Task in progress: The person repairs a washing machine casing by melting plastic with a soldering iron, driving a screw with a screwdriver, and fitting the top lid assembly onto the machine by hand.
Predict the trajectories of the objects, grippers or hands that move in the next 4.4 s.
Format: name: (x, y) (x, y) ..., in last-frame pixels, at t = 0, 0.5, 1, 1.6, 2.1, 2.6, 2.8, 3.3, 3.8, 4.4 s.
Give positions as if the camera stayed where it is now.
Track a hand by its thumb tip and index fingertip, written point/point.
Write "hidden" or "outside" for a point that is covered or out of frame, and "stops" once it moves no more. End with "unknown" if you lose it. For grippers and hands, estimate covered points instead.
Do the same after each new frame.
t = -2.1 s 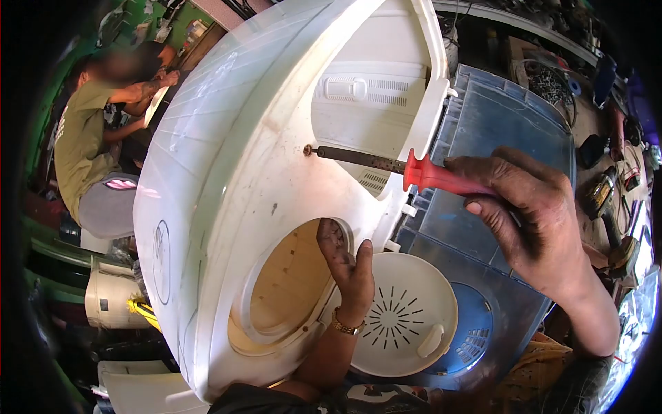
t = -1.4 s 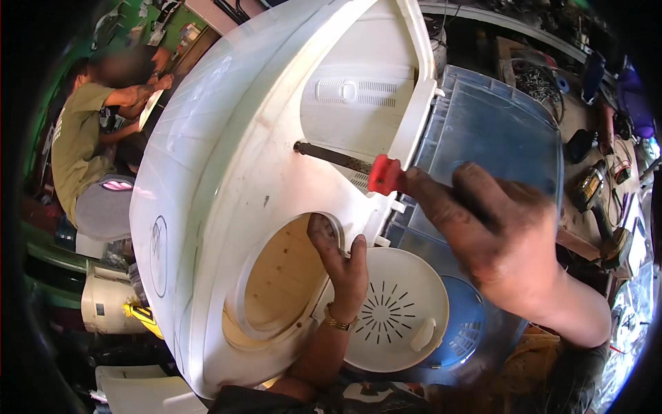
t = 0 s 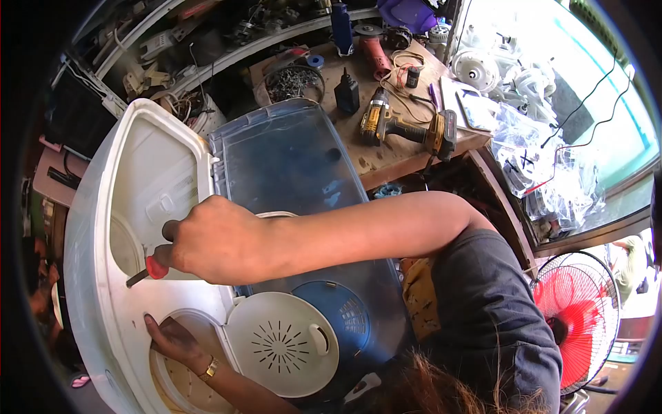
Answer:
red-handled soldering iron: (155, 267) (155, 266) (155, 268) (285, 22) (415, 16) (469, 28) (482, 32) (391, 36) (361, 72) (371, 79)
left hand: (145, 319)/(145, 304) (147, 324)/(145, 309) (147, 326)/(148, 311) (143, 321)/(138, 304) (188, 304)/(161, 306) (383, 236)/(399, 223) (388, 231)/(395, 220) (383, 240)/(387, 229) (379, 241)/(388, 228) (388, 242)/(387, 240)
right hand: (193, 258)/(171, 252) (194, 258)/(173, 252) (195, 262)/(176, 255) (313, 54)/(316, 35) (456, 6)/(456, 11) (543, 38)/(537, 31) (487, 45)/(485, 53) (401, 53)/(405, 59) (373, 77)/(379, 69) (486, 197)/(480, 195)

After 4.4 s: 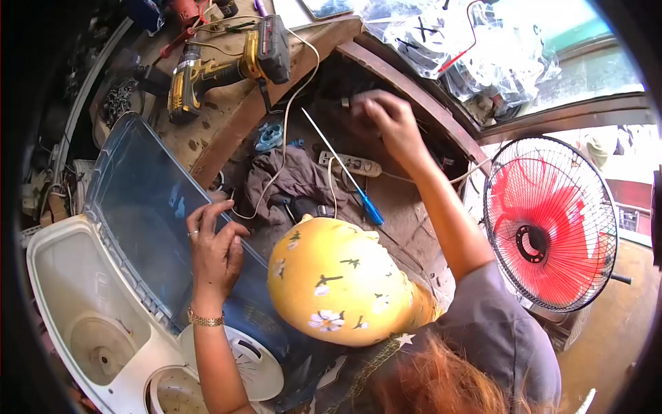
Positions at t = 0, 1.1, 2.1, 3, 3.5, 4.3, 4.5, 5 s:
long blue-handled screwdriver: (344, 169) (331, 132) (338, 141) (255, 170) (149, 223) (139, 339) (140, 338) (130, 349)
white twin-tub washing machine: (112, 391) (112, 391) (112, 391) (112, 391) (130, 408) stops
left hand: (239, 237)/(242, 232) (242, 335)/(236, 323) (246, 331)/(237, 317) (155, 370)/(137, 376) (143, 395)/(147, 406) (132, 406)/(127, 400) stops
right hand: (363, 104)/(354, 103) (338, 163)/(339, 156) (336, 168)/(335, 159) (400, 199)/(399, 190) (305, 232)/(293, 165) (171, 340)/(166, 303) (169, 338)/(166, 304) (155, 360)/(143, 315)

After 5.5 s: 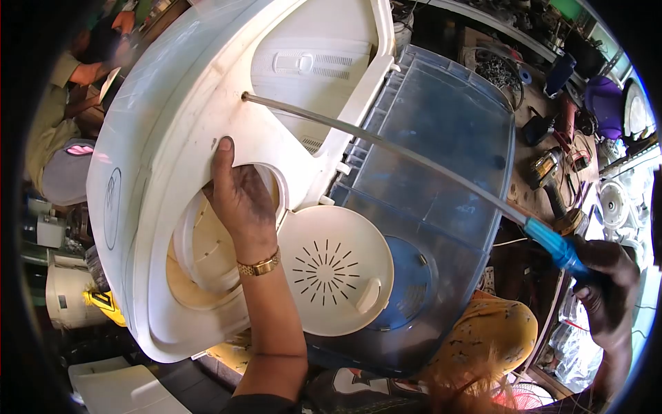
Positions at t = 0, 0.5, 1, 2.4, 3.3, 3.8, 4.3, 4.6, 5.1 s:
long blue-handled screwdriver: (440, 169) (432, 182) (426, 190) (502, 250) hidden hidden hidden hidden hidden
white twin-tub washing machine: (205, 135) (202, 135) (201, 130) (208, 120) (191, 116) (203, 98) (188, 110) (129, 284) (140, 241)
left hand: (216, 144)/(222, 130) (223, 142)/(226, 126) (215, 149)/(228, 128) (236, 187)/(222, 152) (229, 172)/(222, 143) (234, 170)/(224, 140) (232, 184)/(224, 148) (295, 394)/(286, 367) unknown
right hand: (569, 300)/(586, 250) (544, 278)/(535, 230) (519, 295)/(528, 257) (479, 345)/(484, 336) (540, 358)/(567, 342) (421, 333)/(420, 312) (438, 330)/(479, 318) (303, 335)/(295, 313) (216, 316)/(221, 306)

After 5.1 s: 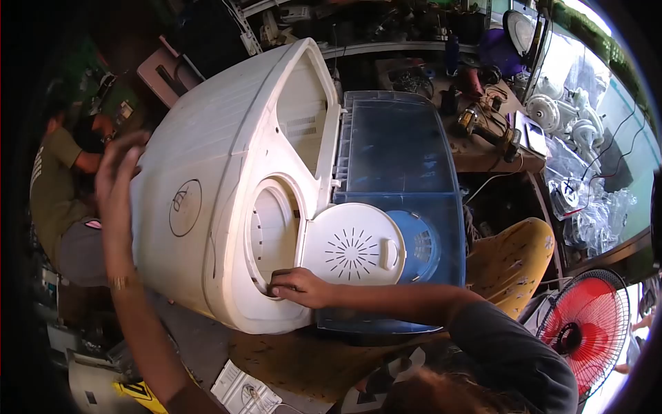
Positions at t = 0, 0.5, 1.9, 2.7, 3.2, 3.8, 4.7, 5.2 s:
white twin-tub washing machine: (236, 181) (239, 161) (247, 154) (247, 150) (248, 157) (248, 167) (239, 186) (228, 146)
large translucent blue lid: (395, 143) (395, 143) (395, 143) (395, 143) (395, 143) (402, 141) (340, 92) (325, 108)
blue lid with round yellow cap: (414, 248) (414, 248) (414, 248) (414, 248) (414, 248) (426, 251) (331, 229) (322, 221)
left hand: (133, 148)/(142, 134) (233, 127)/(231, 112) (249, 85)/(249, 78) (241, 92)/(245, 78) unknown
right hand: (273, 293)/(274, 292) (282, 292)/(280, 290) (307, 162)/(314, 181) (389, 139)/(388, 115) unknown

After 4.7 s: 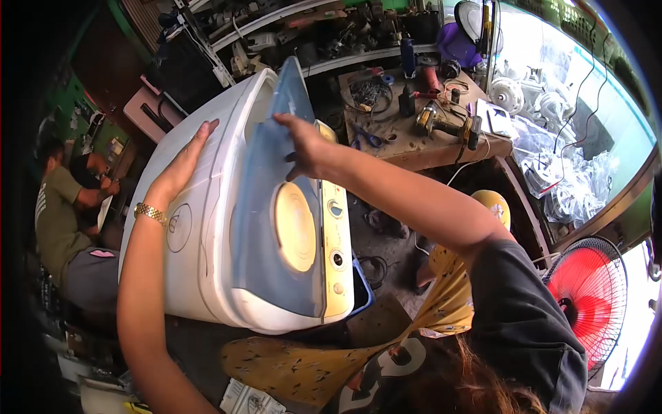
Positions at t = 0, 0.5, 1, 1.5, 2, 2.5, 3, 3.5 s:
white twin-tub washing machine: (212, 202) (202, 173) (197, 167) (166, 196) (194, 206) (191, 194) (197, 206) (197, 206)
large translucent blue lid: (290, 114) (282, 129) (282, 129) (282, 129) (282, 129) (268, 156) (286, 156) (329, 160)
blue lid with round yellow cap: (288, 230) (282, 224) (243, 269) (243, 269) (243, 269) (242, 272) (323, 251) (344, 278)
left hand: (209, 127)/(215, 124) (246, 190)/(249, 149) (226, 201)/(228, 158) (182, 262)/(167, 224) (201, 267)/(186, 219) (213, 280)/(191, 217) (315, 325)/(299, 248) (326, 305)/(316, 252)
right hand: (273, 114)/(282, 130) (336, 156)/(330, 159) (338, 195)/(336, 207) (331, 224)/(333, 239) (333, 182)/(333, 181) (229, 141)/(222, 132) (267, 133)/(261, 129) (352, 144)/(352, 147)

